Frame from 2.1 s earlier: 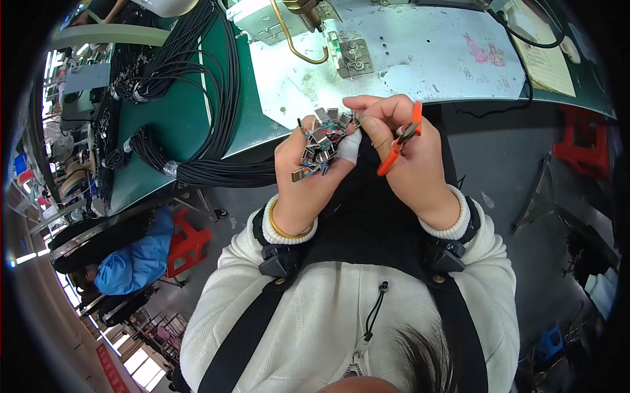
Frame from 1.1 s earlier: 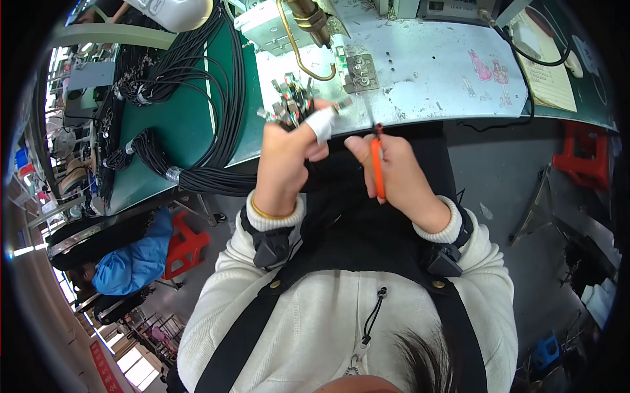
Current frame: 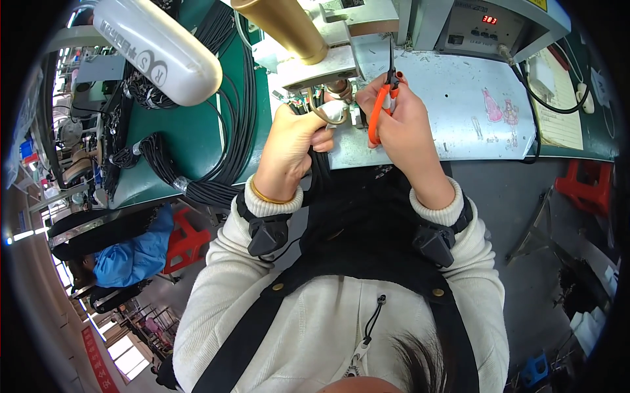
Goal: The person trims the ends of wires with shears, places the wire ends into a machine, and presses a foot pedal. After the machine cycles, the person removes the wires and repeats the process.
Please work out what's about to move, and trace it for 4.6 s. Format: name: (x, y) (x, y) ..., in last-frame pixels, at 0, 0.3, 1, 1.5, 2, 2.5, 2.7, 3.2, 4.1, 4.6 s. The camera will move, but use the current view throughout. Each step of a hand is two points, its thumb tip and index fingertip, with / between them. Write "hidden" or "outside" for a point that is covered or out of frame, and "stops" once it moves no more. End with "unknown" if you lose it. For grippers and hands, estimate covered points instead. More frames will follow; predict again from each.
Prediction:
orange-handled shears: (387, 90) (388, 89) (391, 167) (392, 173) (375, 207) (400, 190) (401, 193) (360, 192) (389, 89) (393, 95)
bundle of black cables with metal connectors: (303, 102) (304, 96) (312, 179) (309, 186) (299, 172) (304, 181) (299, 172) (292, 156) (308, 96) (305, 103)
left hand: (336, 104)/(334, 101) (337, 103)/(337, 100) (354, 198)/(361, 186) (340, 184)/(344, 177) (341, 183)/(338, 176) (346, 182)/(340, 168) (339, 184)/(337, 169) (330, 167)/(332, 156) (336, 103)/(336, 100) (333, 108)/(340, 102)
right hand: (360, 96)/(366, 101) (362, 95)/(369, 101) (354, 173)/(368, 182) (355, 177)/(360, 200) (358, 179)/(366, 176) (359, 182)/(362, 176) (360, 183)/(367, 183) (338, 197)/(354, 204) (361, 96)/(365, 100) (362, 99)/(367, 104)

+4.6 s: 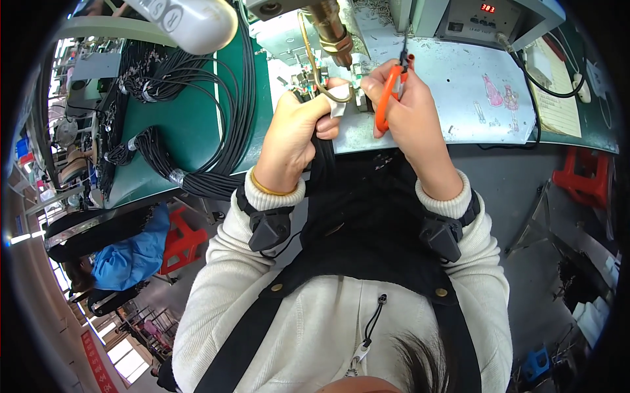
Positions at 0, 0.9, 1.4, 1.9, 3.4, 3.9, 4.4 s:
orange-handled shears: (396, 79) (385, 169) (378, 191) (379, 178) (389, 74) (416, 110) (422, 171)
bundle of black cables with metal connectors: (307, 86) (300, 155) (303, 167) (286, 155) (309, 77) (290, 117) (317, 167)
left hand: (336, 91)/(343, 85) (341, 167)/(335, 158) (346, 169)/(340, 154) (338, 164)/(338, 149) (339, 85)/(339, 84) (328, 118)/(339, 113) (356, 179)/(362, 165)
right hand: (365, 82)/(370, 87) (349, 168)/(354, 171) (368, 161)/(365, 155) (357, 177)/(371, 170) (365, 80)/(370, 82) (380, 104)/(385, 113) (370, 154)/(380, 159)

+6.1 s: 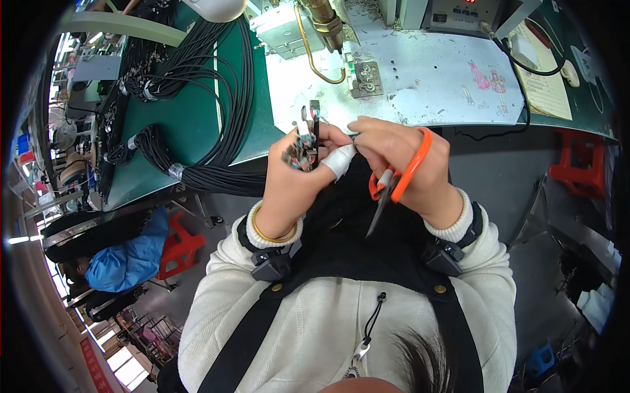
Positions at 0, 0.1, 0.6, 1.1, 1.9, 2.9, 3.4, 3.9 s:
orange-handled shears: (396, 179) (407, 159) (380, 167) (397, 130) (382, 61) (399, 113) (424, 119) (397, 191)
bundle of black cables with metal connectors: (305, 147) (315, 157) (296, 145) (297, 94) (301, 70) (290, 131) (317, 160) (310, 142)
left hand: (346, 158)/(345, 142) (348, 154)/(344, 136) (339, 151)/(338, 138) (330, 100)/(334, 94) (332, 74)/(333, 72) (328, 136)/(338, 123) (356, 164)/(366, 154) (346, 150)/(355, 134)
right hand: (373, 142)/(369, 141) (365, 144)/(366, 142) (358, 173)/(376, 165) (362, 132)/(373, 151) (355, 66)/(359, 73) (365, 116)/(367, 128) (366, 132)/(364, 128) (382, 139)/(373, 133)

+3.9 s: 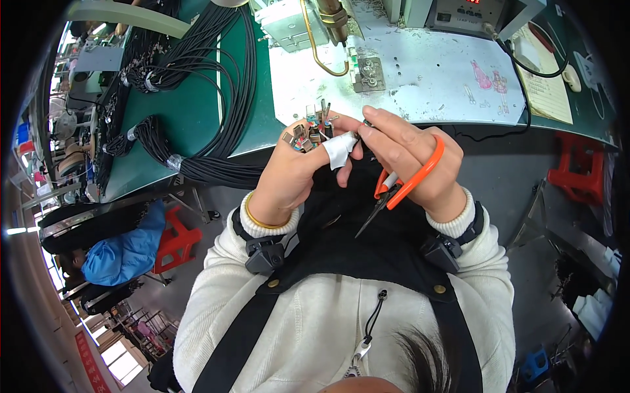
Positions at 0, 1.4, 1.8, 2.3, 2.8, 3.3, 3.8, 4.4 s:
orange-handled shears: (398, 185) (407, 179) (406, 180) (402, 176) (393, 156) (407, 171) (409, 143) (365, 160)
bundle of black cables with metal connectors: (311, 134) (320, 134) (322, 139) (317, 149) (318, 153) (318, 149) (314, 140) (300, 129)
left hand: (348, 143)/(356, 128) (357, 143)/(363, 131) (359, 148)/(359, 130) (352, 153)/(354, 130) (356, 156)/(356, 137) (354, 150)/(355, 131) (355, 144)/(351, 131) (338, 138)/(342, 126)
right hand: (384, 133)/(375, 126) (383, 146)/(380, 130) (383, 148)/(379, 131) (382, 139)/(382, 132) (375, 140)/(380, 136) (377, 140)/(377, 131) (372, 132)/(372, 130) (351, 163)/(369, 164)

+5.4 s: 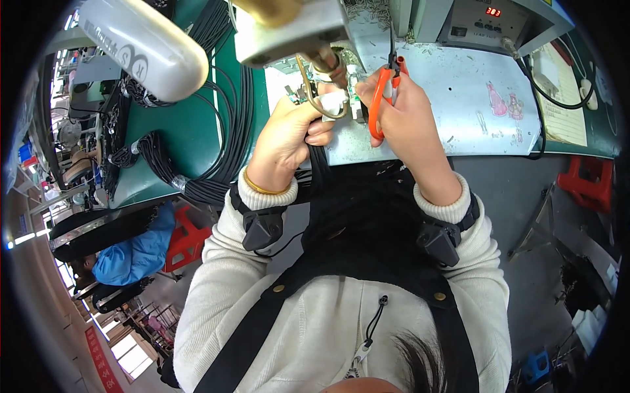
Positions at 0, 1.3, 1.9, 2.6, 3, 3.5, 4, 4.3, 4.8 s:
orange-handled shears: (387, 81) (410, 158) (401, 166) (402, 194) (415, 194) (371, 185) (389, 81) stops
bundle of black cables with metal connectors: (303, 90) (320, 183) (320, 200) (326, 193) (313, 178) (302, 157) (305, 93) stops
left hand: (332, 94)/(337, 91) (356, 195)/(363, 184) (343, 186)/(359, 179) (352, 183)/(348, 167) (353, 182)/(350, 166) (339, 163)/(342, 150) (334, 92)/(341, 87) (334, 96)/(338, 90) (337, 99)/(340, 93)
right hand: (357, 87)/(366, 92) (369, 162)/(377, 169) (367, 172)/(376, 199) (373, 174)/(377, 169) (374, 174)/(377, 172) (352, 186)/(375, 189) (363, 86)/(369, 94) stops

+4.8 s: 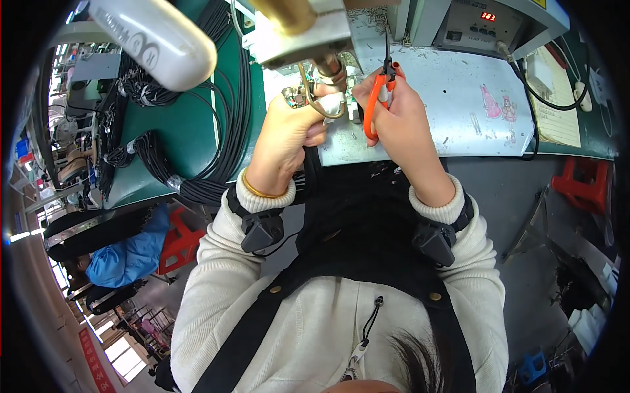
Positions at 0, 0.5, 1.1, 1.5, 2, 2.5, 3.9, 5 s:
orange-handled shears: (382, 84) (410, 140) (399, 169) (382, 211) (394, 182) (382, 216) (388, 83) (389, 90)
bundle of black cables with metal connectors: (299, 96) (288, 156) (297, 171) (297, 169) (297, 178) (306, 185) (299, 96) (298, 104)
left hand: (333, 99)/(336, 94) (329, 152)/(339, 148) (331, 177)/(331, 161) (334, 181)/(336, 166) (339, 175)/(336, 162) (342, 181)/(342, 165) (335, 95)/(341, 92) (331, 108)/(336, 101)
right hand: (358, 90)/(362, 95) (369, 135)/(374, 141) (355, 177)/(356, 179) (377, 175)/(361, 171) (359, 166)/(362, 166) (376, 174)/(367, 170) (364, 86)/(369, 95) (360, 96)/(366, 101)

